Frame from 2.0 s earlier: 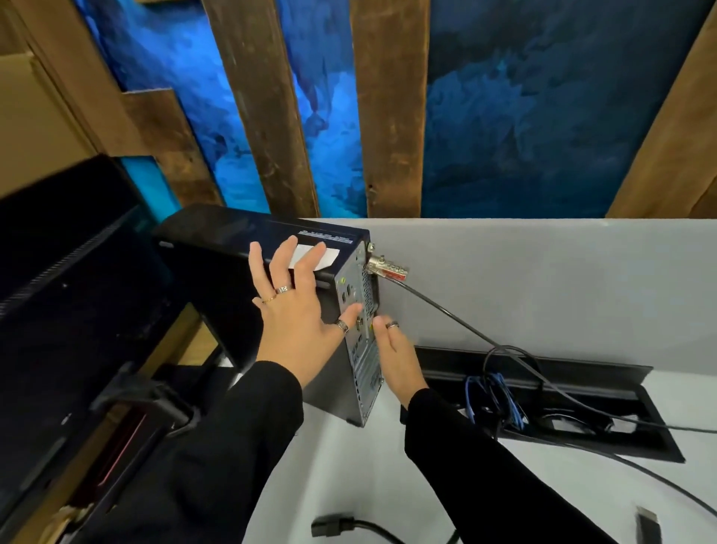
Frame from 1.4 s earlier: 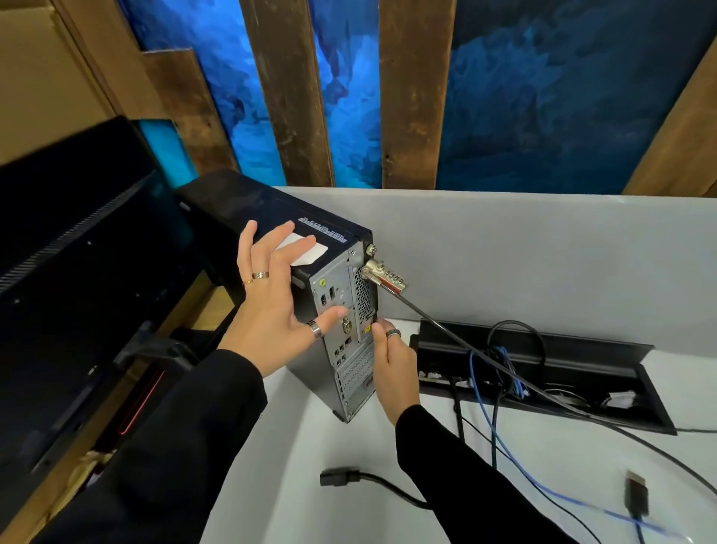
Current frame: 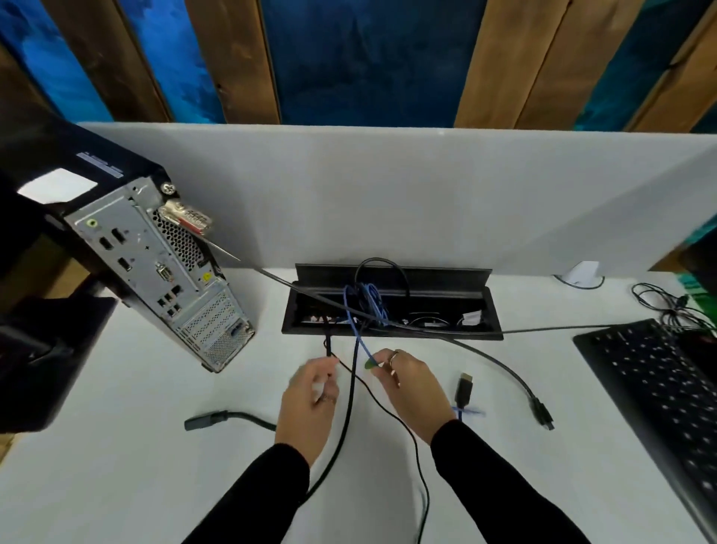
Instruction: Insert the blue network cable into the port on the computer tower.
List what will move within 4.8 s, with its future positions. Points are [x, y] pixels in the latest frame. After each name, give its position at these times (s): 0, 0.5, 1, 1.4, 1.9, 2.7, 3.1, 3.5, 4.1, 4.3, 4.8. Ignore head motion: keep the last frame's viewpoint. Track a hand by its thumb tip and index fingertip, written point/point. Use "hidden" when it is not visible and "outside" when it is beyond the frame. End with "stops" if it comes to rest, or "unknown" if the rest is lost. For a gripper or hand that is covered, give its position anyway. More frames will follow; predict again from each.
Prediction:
blue network cable: [358, 334] [400, 314] [440, 319] [408, 353] [378, 354] [374, 348] [373, 342] [376, 344] [335, 336] [327, 335] [330, 329]
left hand: [329, 382]/[345, 363] [412, 410]/[432, 412] [339, 421]/[340, 413] [292, 393]/[297, 372] [316, 393]/[303, 373] [281, 378]/[283, 363] [271, 366]/[269, 351] [246, 351]/[247, 342] [152, 249]/[160, 244] [142, 220]/[157, 207] [157, 200]/[175, 157]
right hand: [374, 362]/[368, 363] [403, 313]/[386, 310] [441, 340]/[434, 314] [388, 391]/[376, 396] [326, 399]/[316, 384] [301, 383]/[294, 375] [287, 376]/[281, 368] [265, 353]/[258, 354] [213, 316]/[210, 326] [194, 307]/[199, 315] [193, 294]/[202, 296]

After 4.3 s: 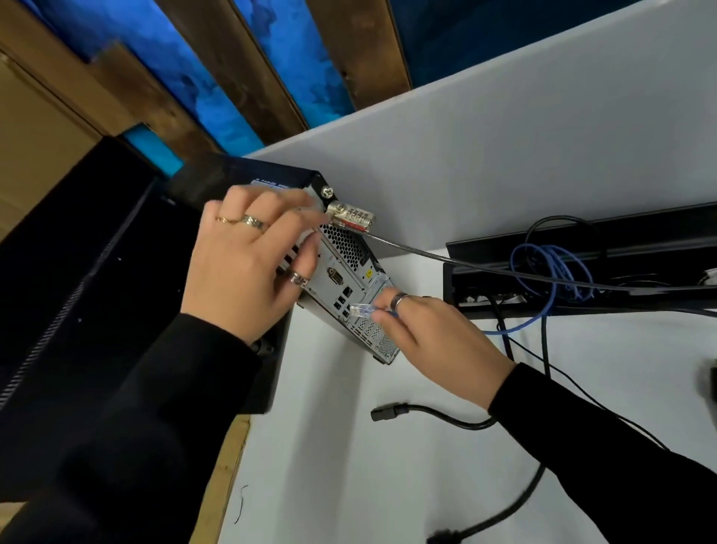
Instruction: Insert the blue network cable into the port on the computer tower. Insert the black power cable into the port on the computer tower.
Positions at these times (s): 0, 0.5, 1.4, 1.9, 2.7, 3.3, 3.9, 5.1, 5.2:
blue network cable: [521, 325] [518, 316] [492, 314] [499, 314] [482, 320] stops
black power cable: [459, 423] [459, 423] [459, 423] [459, 423] [438, 411] [473, 390] [525, 417] stops
left hand: [315, 231]/[324, 215] [324, 208]/[327, 160] [323, 204]/[324, 162] [324, 199]/[324, 159] [288, 311]/[262, 267] [391, 391]/[394, 375] [501, 407]/[499, 387] [476, 380]/[465, 394] [473, 379]/[467, 391]
right hand: [370, 309]/[374, 316] [364, 295]/[371, 295] [349, 291]/[356, 299] [345, 297]/[350, 283] [436, 413]/[429, 377] [483, 387]/[480, 380] [526, 409]/[501, 411] [520, 416]/[502, 425] [522, 415]/[508, 425]

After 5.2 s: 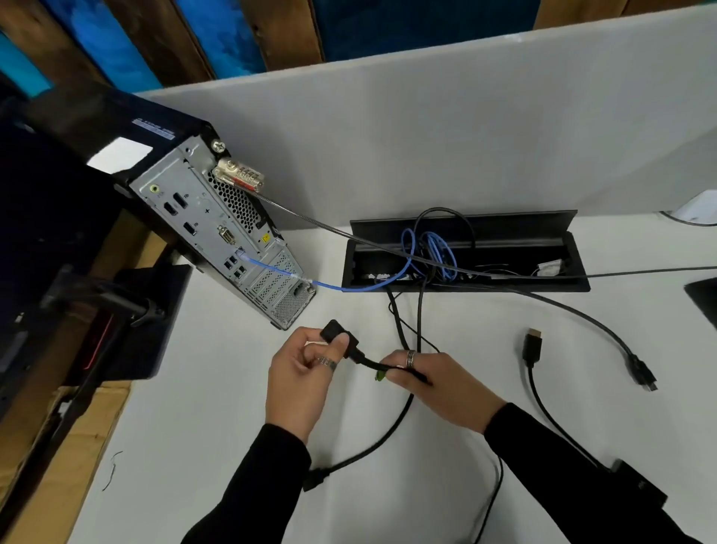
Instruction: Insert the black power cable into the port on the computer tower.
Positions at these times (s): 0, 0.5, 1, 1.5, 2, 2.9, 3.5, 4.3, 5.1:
black power cable: [378, 366] [362, 343] [334, 318] [331, 307] [318, 300] [320, 297] [318, 300] stops
left hand: [347, 336]/[338, 345] [342, 317]/[335, 331] [324, 307]/[326, 320] [284, 275]/[287, 275] [248, 198]/[249, 188] [239, 119]/[235, 146] [237, 119]/[228, 146] [234, 115]/[233, 144] [231, 120]/[232, 143]
right hand: [384, 367]/[373, 376] [355, 338]/[352, 325] [329, 321]/[339, 308] [326, 305]/[333, 295] [316, 300]/[325, 287] [318, 297]/[319, 292] [319, 298]/[315, 291] [322, 331]/[322, 323] [306, 298]/[311, 294]

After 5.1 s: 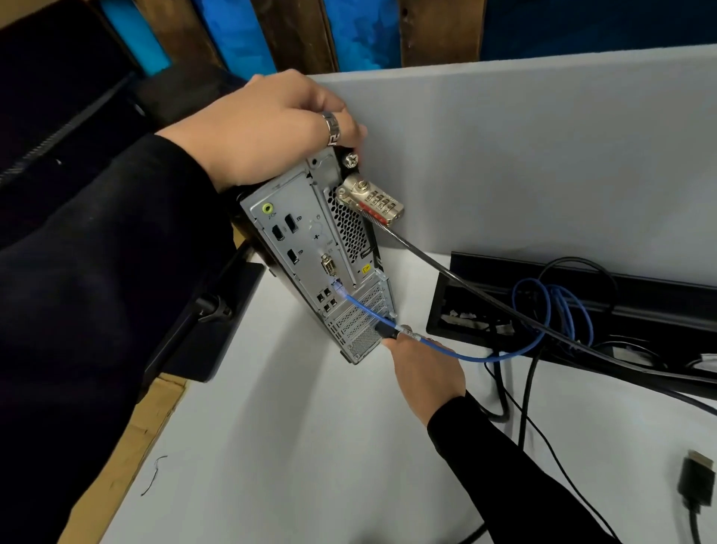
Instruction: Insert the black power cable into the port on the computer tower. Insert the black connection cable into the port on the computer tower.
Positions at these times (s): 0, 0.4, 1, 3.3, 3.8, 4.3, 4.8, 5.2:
black power cable: [392, 334] [393, 333] [440, 364] stops
thick black HDMI cable: [523, 432] [523, 432] [523, 432] hidden outside [546, 495] [549, 465] [553, 463]
thin black USB cable: [555, 454] [555, 454] [555, 454] [484, 524] [507, 540] outside stops
right hand: [389, 337]/[392, 331] [394, 336]/[384, 327] [406, 405]/[410, 391] [531, 476]/[540, 447] [519, 500]/[495, 480] outside/[559, 528] outside outside

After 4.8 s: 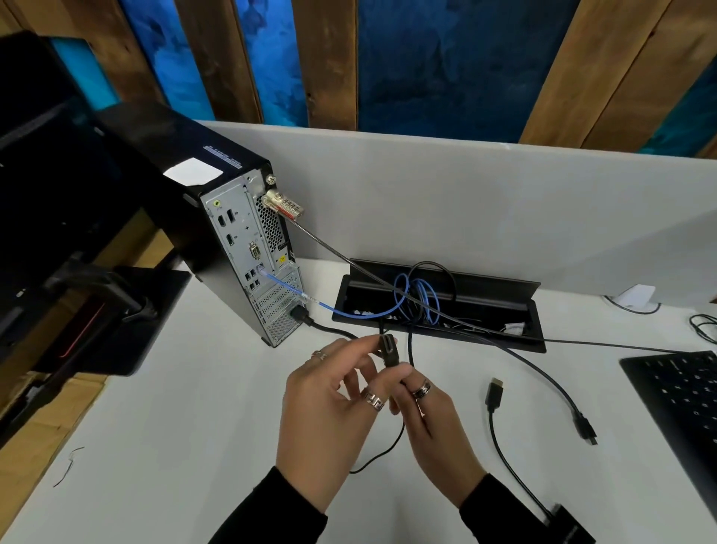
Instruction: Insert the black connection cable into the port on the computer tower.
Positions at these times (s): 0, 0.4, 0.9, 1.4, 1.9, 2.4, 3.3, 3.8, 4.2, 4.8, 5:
thick black HDMI cable: [394, 370] [396, 367] [372, 361] [311, 305] [296, 307] [304, 280] [280, 253] stops
left hand: [408, 368]/[398, 348] [416, 361]/[398, 337] [367, 324]/[363, 300] [283, 296]/[294, 265] [249, 287]/[270, 277] [237, 258]/[253, 230] [254, 150]/[269, 147] [260, 151]/[270, 151] [257, 144]/[270, 150] stops
right hand: [391, 381]/[372, 390] [393, 378]/[376, 395] [377, 370]/[358, 382] [286, 305]/[285, 318] [262, 301]/[262, 312] [255, 269]/[255, 284] [239, 241]/[258, 239] [232, 233]/[252, 247] [234, 234]/[255, 249] [240, 248]/[258, 249] [235, 239]/[252, 247]

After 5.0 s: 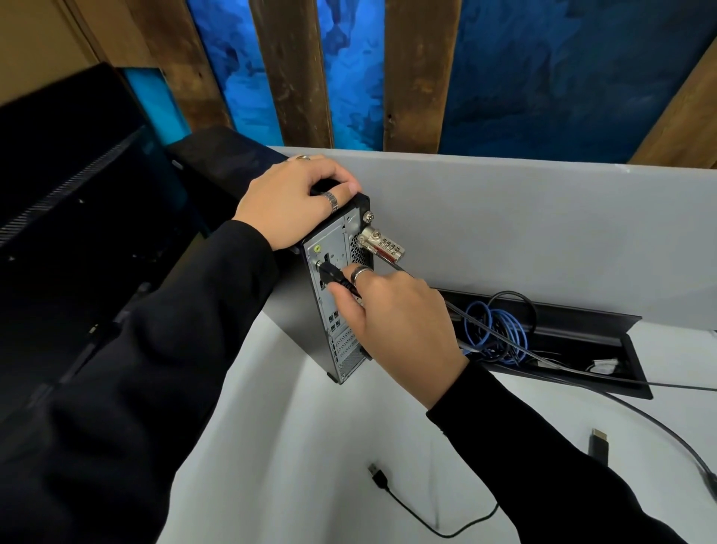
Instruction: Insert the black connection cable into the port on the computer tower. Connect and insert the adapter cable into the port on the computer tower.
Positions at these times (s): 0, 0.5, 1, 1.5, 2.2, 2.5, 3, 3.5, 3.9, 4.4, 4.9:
thick black HDMI cable: [347, 286] [345, 285] [341, 279] [347, 278] [387, 307] stops
black adapter cable with box end: [598, 446] [598, 446] [598, 446] [598, 446] [598, 446] [628, 540] outside [648, 511] [639, 520] [564, 521] [534, 527]
left hand: [357, 177]/[364, 185] [357, 179]/[363, 184] [357, 178]/[363, 183] [349, 194]/[363, 182] [506, 424]/[529, 413] [557, 480]/[574, 469] outside/[608, 530] outside outside/[555, 512] [573, 521]/[569, 485] [548, 499]/[528, 462]
right hand: [333, 287]/[351, 295] [334, 288]/[354, 296] [328, 284]/[346, 290] [349, 279]/[344, 268] [642, 401]/[645, 437] [576, 455]/[605, 437] [627, 450]/[633, 421] [675, 409]/[685, 384] [667, 429]/[659, 404] [580, 497]/[579, 473] [560, 513]/[554, 504]

